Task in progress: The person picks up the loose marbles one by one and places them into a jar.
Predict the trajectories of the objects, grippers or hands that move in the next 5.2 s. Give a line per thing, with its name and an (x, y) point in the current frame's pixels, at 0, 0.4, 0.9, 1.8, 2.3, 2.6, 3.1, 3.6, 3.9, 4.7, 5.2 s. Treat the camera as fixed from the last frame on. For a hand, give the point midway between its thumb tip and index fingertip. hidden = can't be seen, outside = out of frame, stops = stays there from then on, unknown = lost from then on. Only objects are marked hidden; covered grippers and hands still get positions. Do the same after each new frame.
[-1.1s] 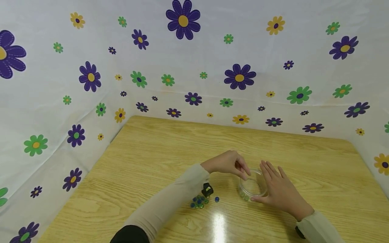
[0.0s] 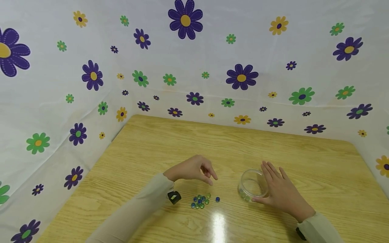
blue glass marble: (195, 199) (195, 199) (195, 199) (194, 199) (195, 195) (197, 192) stops
left hand: (208, 178) (196, 183) (190, 192) (187, 193) (187, 189) (190, 188) stops

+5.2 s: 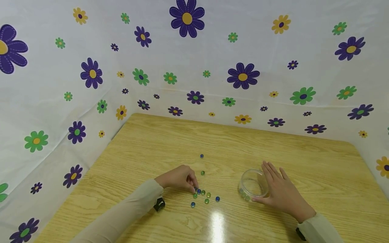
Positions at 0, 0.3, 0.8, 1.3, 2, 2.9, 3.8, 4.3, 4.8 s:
blue glass marble: (196, 190) (196, 190) (196, 188) (198, 183) (202, 179) (223, 176) (250, 178) (256, 179) (259, 184)
left hand: (191, 187) (190, 186) (190, 184) (192, 179) (196, 176) (214, 174) (238, 175) (245, 176) (246, 175)

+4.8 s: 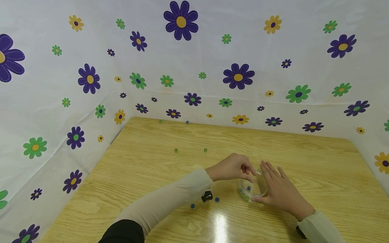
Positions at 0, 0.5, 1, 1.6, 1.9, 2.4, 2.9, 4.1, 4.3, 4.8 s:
left hand: (244, 175) (241, 175) (231, 175) (213, 177) (206, 179) (195, 185) (191, 192) (188, 194) stops

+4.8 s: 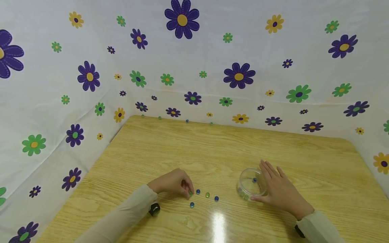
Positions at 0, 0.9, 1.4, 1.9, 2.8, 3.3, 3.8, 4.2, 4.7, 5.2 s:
green glass marble: (190, 194) (203, 167) (216, 158) (238, 155) (252, 168) (249, 170) (243, 180) stops
left hand: (186, 191) (198, 165) (210, 156) (230, 154) (243, 167) (241, 169) (240, 169) (237, 168) (222, 169) (208, 171)

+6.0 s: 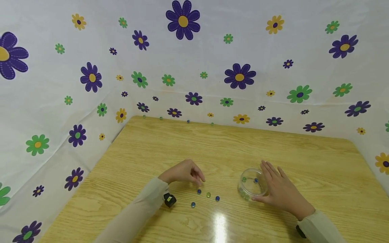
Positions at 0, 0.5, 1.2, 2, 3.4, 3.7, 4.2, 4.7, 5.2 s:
blue glass marble: (199, 192) (199, 192) (200, 191) (200, 188) (220, 173) (232, 173) (246, 176) (248, 180) (261, 188)
left hand: (196, 180) (193, 185) (194, 187) (194, 185) (213, 170) (224, 170) (237, 173) stops

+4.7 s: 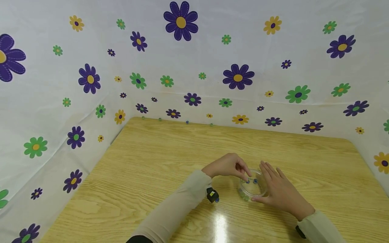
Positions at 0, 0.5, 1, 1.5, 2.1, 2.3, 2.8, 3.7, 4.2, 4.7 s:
blue glass marble: (247, 181) (260, 189) stops
blue glass marble: (192, 206) (192, 206) (192, 206) (192, 206) (192, 206) (192, 206) (192, 206) (192, 205) (192, 205) (198, 196)
left hand: (240, 175) (238, 175) (231, 175) (214, 177) (198, 188) (194, 192) (189, 198) (188, 202) (188, 202) (192, 193)

